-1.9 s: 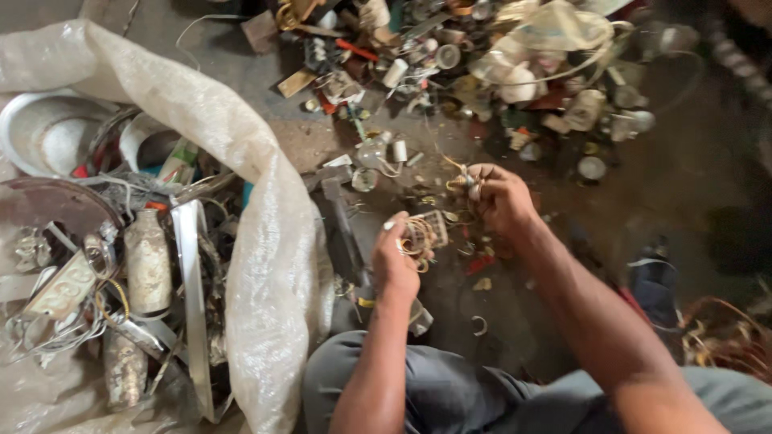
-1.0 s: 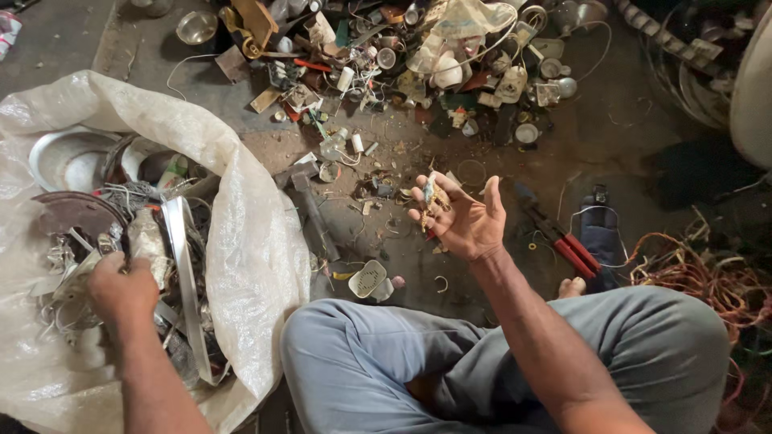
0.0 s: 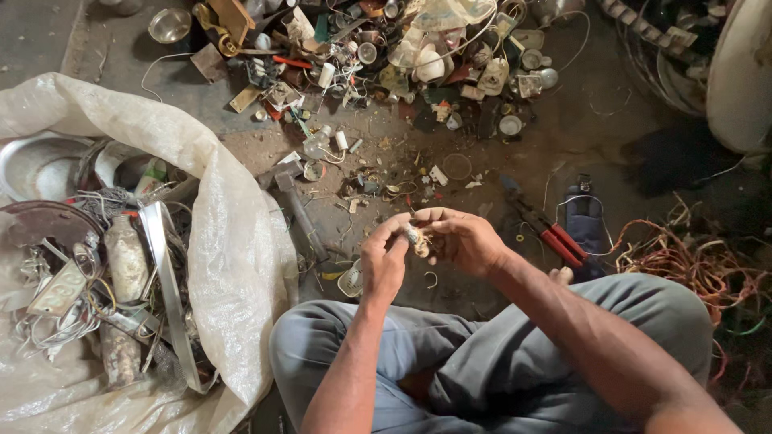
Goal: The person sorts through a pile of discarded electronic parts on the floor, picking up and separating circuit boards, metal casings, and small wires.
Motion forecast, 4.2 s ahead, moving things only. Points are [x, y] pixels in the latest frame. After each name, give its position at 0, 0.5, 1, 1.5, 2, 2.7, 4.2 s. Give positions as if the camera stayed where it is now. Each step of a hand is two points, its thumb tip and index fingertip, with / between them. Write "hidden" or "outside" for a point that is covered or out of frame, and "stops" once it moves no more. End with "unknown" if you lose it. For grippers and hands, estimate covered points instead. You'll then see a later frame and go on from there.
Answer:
yellow wire bundle: [419, 240] [411, 229] [395, 227] [377, 227] [376, 228] [388, 220] [430, 187]
left hand: [405, 233]/[407, 219] [398, 226]/[401, 217] [370, 225]/[374, 226] [350, 217]/[354, 219] [352, 214]/[357, 216] [359, 216]/[366, 217] [359, 218]/[356, 216]
right hand: [439, 221]/[421, 216] [423, 231]/[412, 213] [419, 219]/[420, 218] [410, 232]/[407, 223] [413, 245]/[409, 232] [420, 219]/[413, 224] [477, 176]/[464, 179]

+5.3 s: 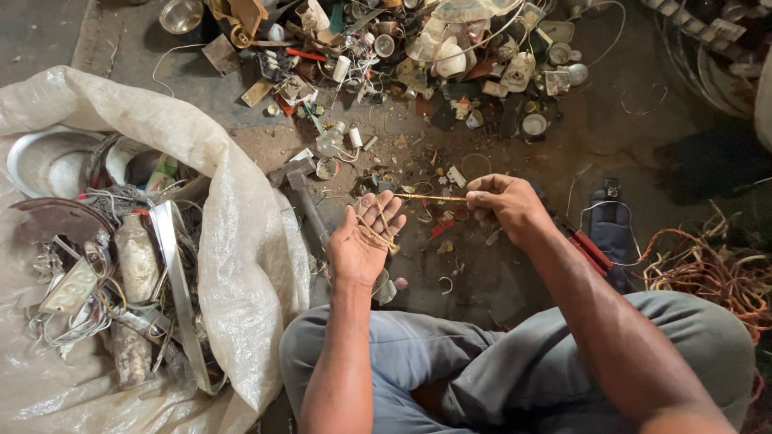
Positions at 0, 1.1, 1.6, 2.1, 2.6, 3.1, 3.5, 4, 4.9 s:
yellow wire bundle: [388, 217] [420, 193] [390, 214] [408, 236] [386, 222] [392, 221] [421, 217] [413, 218] [402, 226]
left hand: [346, 208]/[371, 198] [346, 208]/[370, 206] [350, 208]/[374, 205] [383, 214]/[414, 212] [347, 209]/[365, 217] [352, 208]/[370, 215] [410, 226]/[412, 218] [410, 229]/[407, 221] [410, 218]/[427, 223]
right hand: [473, 193]/[471, 189] [538, 140]/[542, 129] [550, 153]/[550, 136] [416, 263]/[405, 260] [415, 242]/[408, 245] [418, 242]/[418, 240] [431, 225]/[431, 222] [430, 230]/[424, 220] [452, 198]/[444, 197]

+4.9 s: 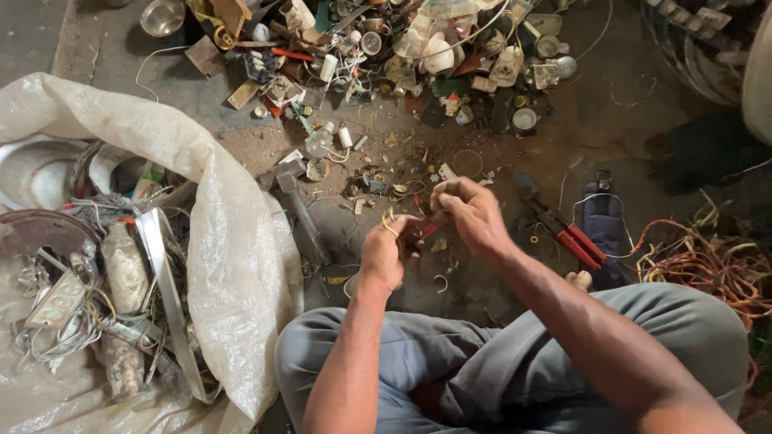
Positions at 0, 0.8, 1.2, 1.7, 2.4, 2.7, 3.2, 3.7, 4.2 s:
yellow wire bundle: [393, 225] [607, 111] hidden hidden hidden hidden hidden hidden hidden
small electronic component cluster: [374, 186] [374, 186] [374, 186] [374, 186] [374, 186] [374, 186] [374, 186] [393, 195] [414, 204]
left hand: [401, 217]/[418, 222] [343, 206]/[345, 201] [350, 207]/[349, 199] [357, 207]/[357, 202] [331, 197]/[356, 196] [387, 209]/[389, 200] [395, 220]/[398, 206] [331, 213]/[342, 217] [368, 206]/[372, 207]
right hand: [442, 195]/[434, 195] [556, 141]/[554, 127] [428, 202]/[423, 193] [414, 188]/[414, 184] [366, 225]/[365, 207] [393, 212]/[388, 213] [416, 182]/[412, 167] [326, 178]/[323, 166] [421, 200]/[415, 185]

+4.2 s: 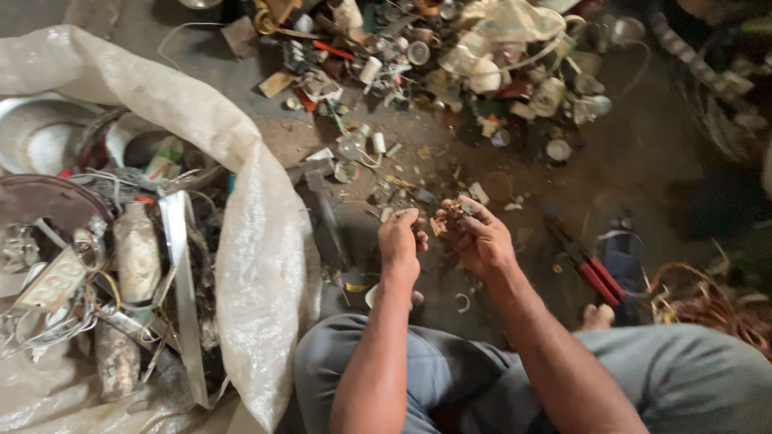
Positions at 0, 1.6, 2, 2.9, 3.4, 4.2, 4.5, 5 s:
left hand: [408, 213]/[411, 214] [421, 220]/[431, 211] [450, 237]/[456, 212] [403, 217]/[404, 212] [399, 209]/[400, 202] [373, 211]/[370, 201] [380, 212]/[377, 203] [386, 210]/[385, 203]
right hand: [464, 214]/[459, 198] [636, 188]/[635, 177] [476, 245]/[482, 227] [461, 254]/[465, 250] [461, 246]/[456, 246] [475, 236]/[483, 234] [432, 259]/[436, 246] [438, 262]/[432, 254]

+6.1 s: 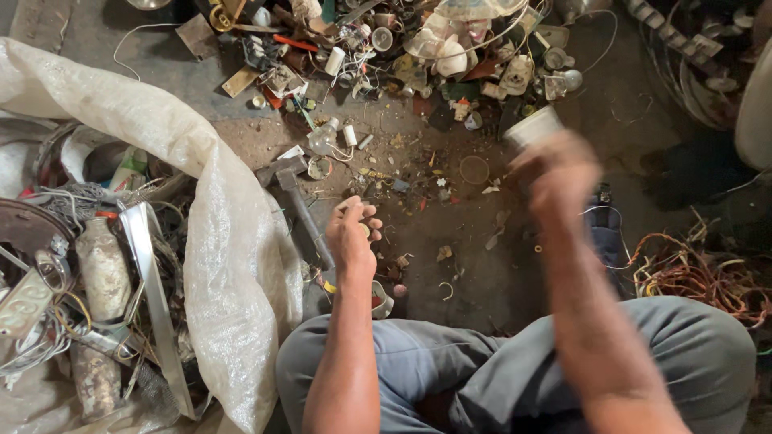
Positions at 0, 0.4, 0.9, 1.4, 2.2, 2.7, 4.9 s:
small blue-grey block: [399, 186] [407, 193] [417, 203] [428, 214] [496, 193] hidden hidden
round brownish disc: [474, 170] [474, 170] [474, 170] [474, 170] [474, 170] [433, 201] hidden
left hand: [357, 204]/[359, 199] [360, 205]/[362, 201] [354, 206]/[355, 199] [361, 205]/[362, 201] [379, 207]/[382, 207] [354, 205]/[353, 199] [361, 201]/[363, 198]
right hand: [538, 144]/[533, 143] [401, 184]/[403, 179] [395, 200]/[395, 184] [429, 223]/[437, 207] [507, 194]/[504, 190] [437, 203]/[442, 191] [504, 175]/[510, 168]

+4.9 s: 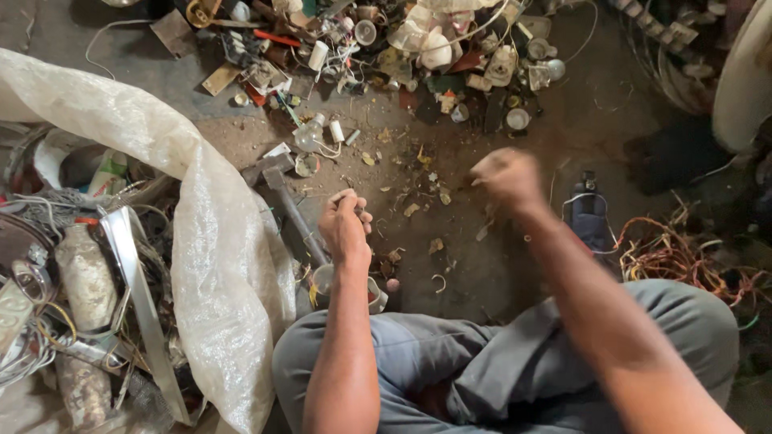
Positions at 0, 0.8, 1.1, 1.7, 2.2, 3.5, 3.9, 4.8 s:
left hand: [349, 196]/[350, 193] [308, 200]/[327, 196] [317, 200]/[331, 197] [328, 198]/[338, 199] [349, 195]/[356, 197] [351, 190]/[356, 193] [364, 194]/[371, 200] [342, 199]/[336, 192]
right hand: [490, 165]/[497, 158] [525, 201]/[525, 202] [443, 263]/[430, 246] [501, 268]/[485, 242] [529, 281]/[521, 259] [475, 177]/[473, 170] [422, 200]/[424, 197] [408, 182]/[418, 180]

